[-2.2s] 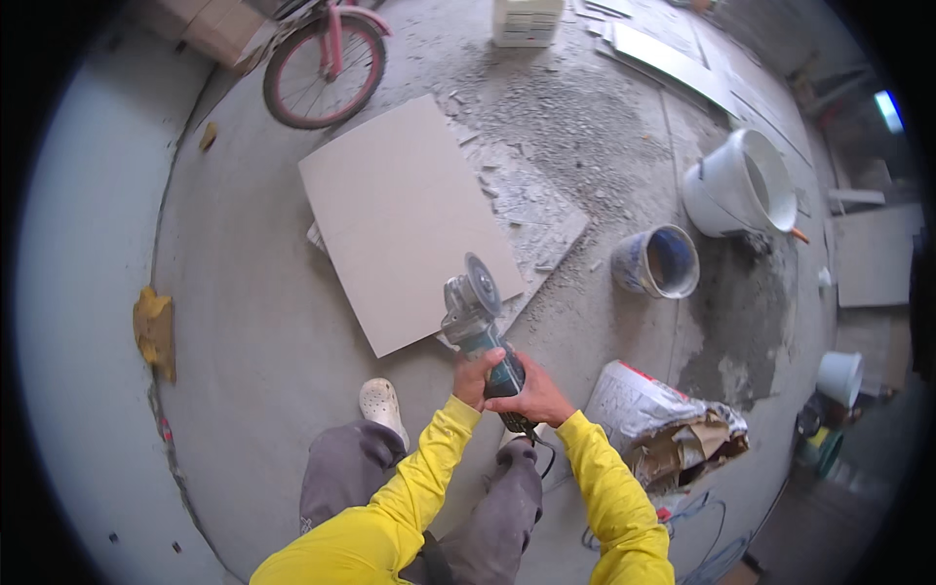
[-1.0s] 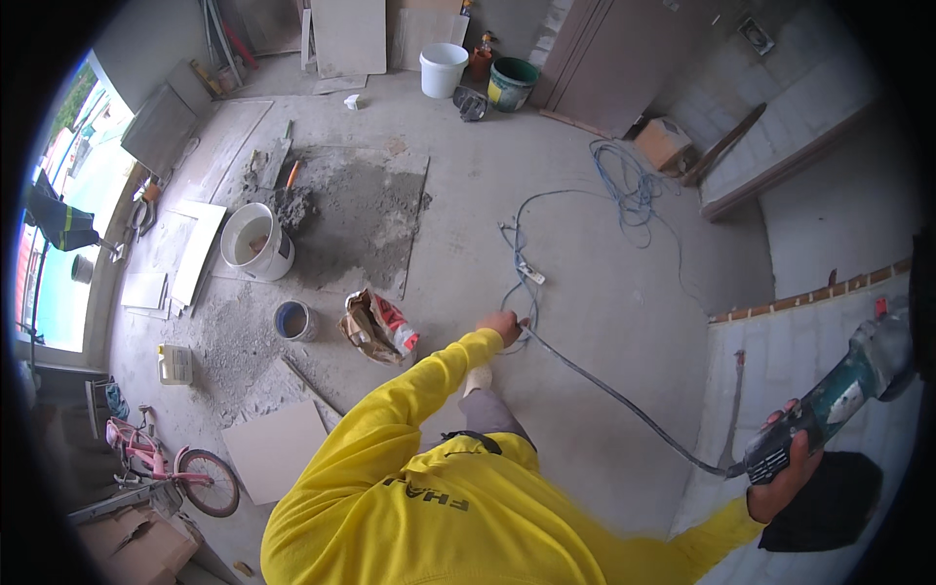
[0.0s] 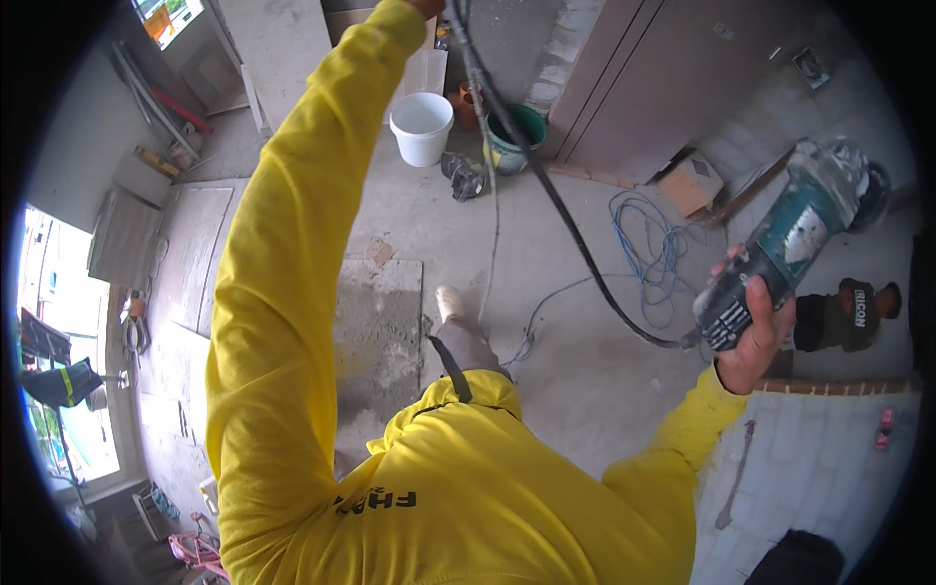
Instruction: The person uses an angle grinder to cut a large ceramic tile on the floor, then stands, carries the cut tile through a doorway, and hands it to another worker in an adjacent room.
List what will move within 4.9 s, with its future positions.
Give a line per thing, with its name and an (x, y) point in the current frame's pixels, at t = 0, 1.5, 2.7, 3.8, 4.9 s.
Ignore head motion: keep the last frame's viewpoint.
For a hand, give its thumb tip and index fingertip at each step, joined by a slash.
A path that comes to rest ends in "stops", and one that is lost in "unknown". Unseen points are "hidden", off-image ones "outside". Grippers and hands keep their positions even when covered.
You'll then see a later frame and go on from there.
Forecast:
teal corded angle grinder: (791, 238) (235, 217) (232, 224) stops
left hand: outside (300, 153)/(310, 156) (274, 214)/(273, 226) (554, 418)/(558, 412) outside
right hand: (759, 283)/(757, 247) (250, 217)/(248, 209) (327, 154)/(332, 152) (395, 384)/(384, 378) (413, 572)/(406, 560)

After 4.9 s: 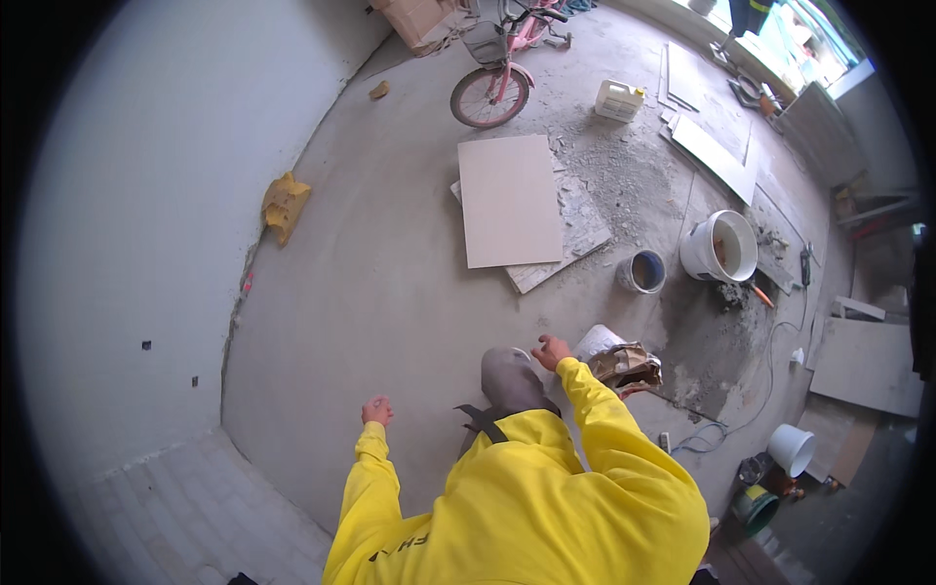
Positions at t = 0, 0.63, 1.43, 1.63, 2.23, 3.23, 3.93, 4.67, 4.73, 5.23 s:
large beige ceramic tile: (510, 200) (510, 200) (507, 199) (490, 200) (428, 255) (496, 551) outside outside outside outside
left hand: (393, 410)/(392, 410) (442, 175)/(436, 170) (495, 133)/(477, 140) (472, 129)/(454, 139) (453, 157)/(448, 142) (576, 540)/(594, 523) outside outside outside outside
right hand: (537, 353)/(547, 344) (500, 273)/(499, 284) (512, 271)/(504, 280) (505, 277)/(496, 287) (417, 349)/(412, 355) (417, 555)/(413, 550) outside outside outside outside

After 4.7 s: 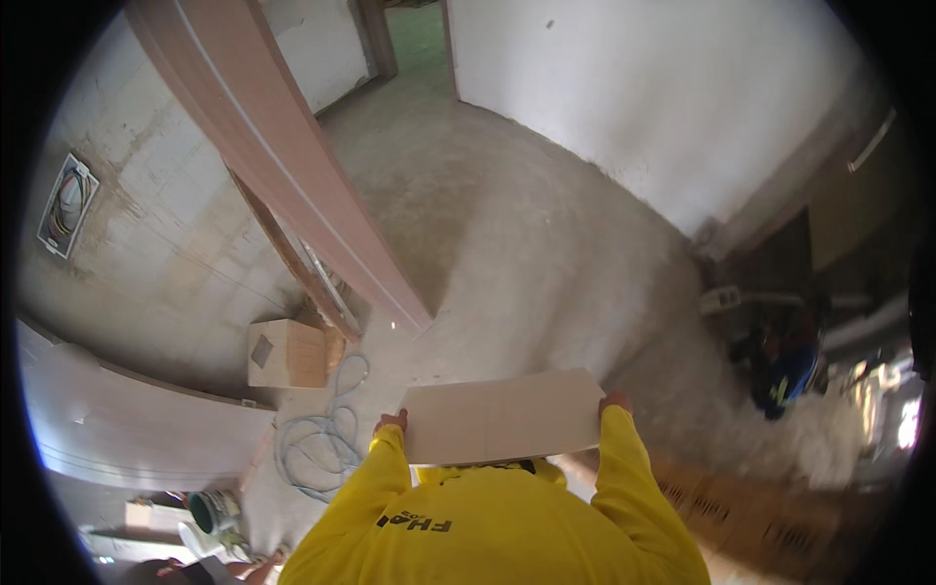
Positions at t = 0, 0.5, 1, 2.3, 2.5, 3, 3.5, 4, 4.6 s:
large beige ceramic tile: (503, 417) (548, 266) (464, 159) (229, 140) (208, 155) (162, 204) (131, 242) (117, 253) (121, 232)
left hand: (405, 411)/(388, 422) (472, 236)/(454, 244) (400, 167)/(392, 181) (225, 193)/(234, 200) (206, 203)/(213, 210) (161, 238)/(169, 245) (128, 273)/(134, 280) (105, 280)/(109, 284) (102, 254)/(106, 255)
right hand: (604, 401)/(609, 400) (641, 287)/(649, 289) (536, 145)/(547, 145) (240, 98)/(246, 97) (217, 116)/(223, 116) (166, 170)/(173, 170) (137, 208)/(143, 209) (132, 218)/(137, 223) (144, 196)/(148, 203)

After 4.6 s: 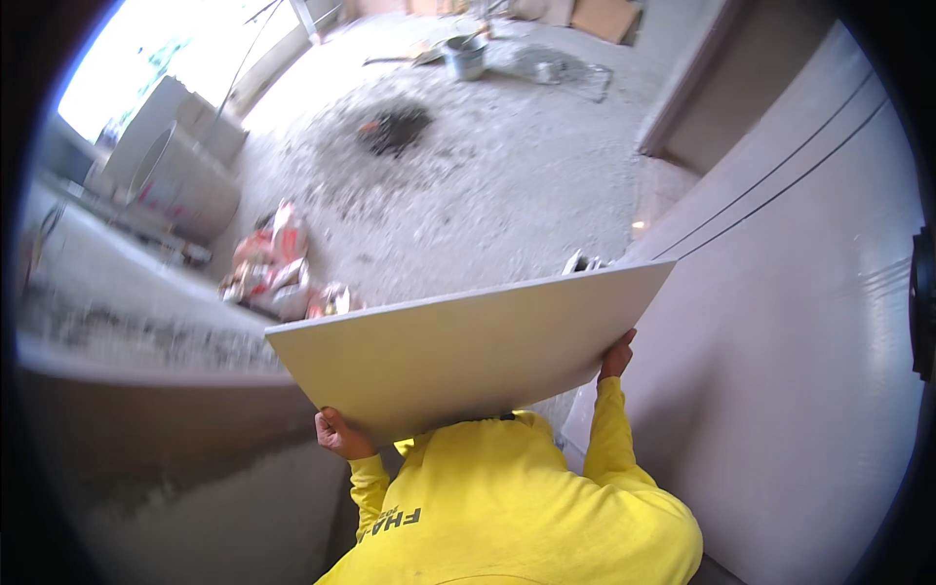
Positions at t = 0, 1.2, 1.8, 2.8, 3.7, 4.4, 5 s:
large beige ceramic tile: (468, 351) (635, 82) (719, 117) (819, 245) (843, 324) (841, 341) (840, 347)
left hand: (326, 408)/(343, 413) (561, 30)/(562, 43) (687, 50)/(682, 61) (825, 213)/(817, 216) (851, 310)/(841, 310) (845, 333)/(836, 328) (838, 332)/(828, 327)
right hand: (634, 328)/(610, 331) (692, 163)/(679, 172) (735, 206)/(722, 213) (784, 285)/(771, 292) (805, 372)/(790, 377) (804, 363)/(792, 364) (811, 372)/(801, 368)

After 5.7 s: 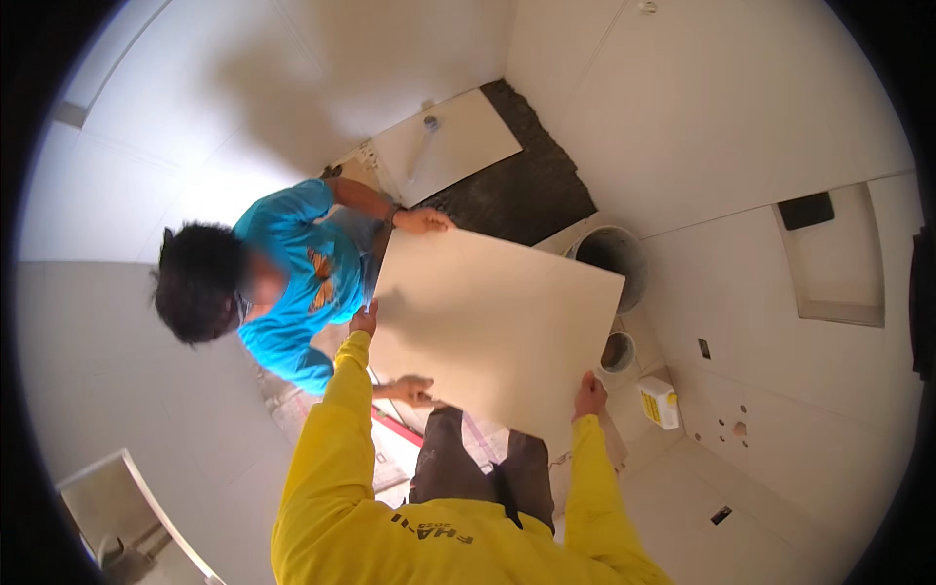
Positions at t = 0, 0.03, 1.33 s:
large beige ceramic tile: (493, 329) (493, 326) (401, 249)
left hand: (376, 297)/(370, 302) (375, 303)/(368, 308) (491, 479)/(486, 475)
right hand: (590, 370)/(584, 379) (587, 365)/(582, 374) (579, 433)/(575, 427)

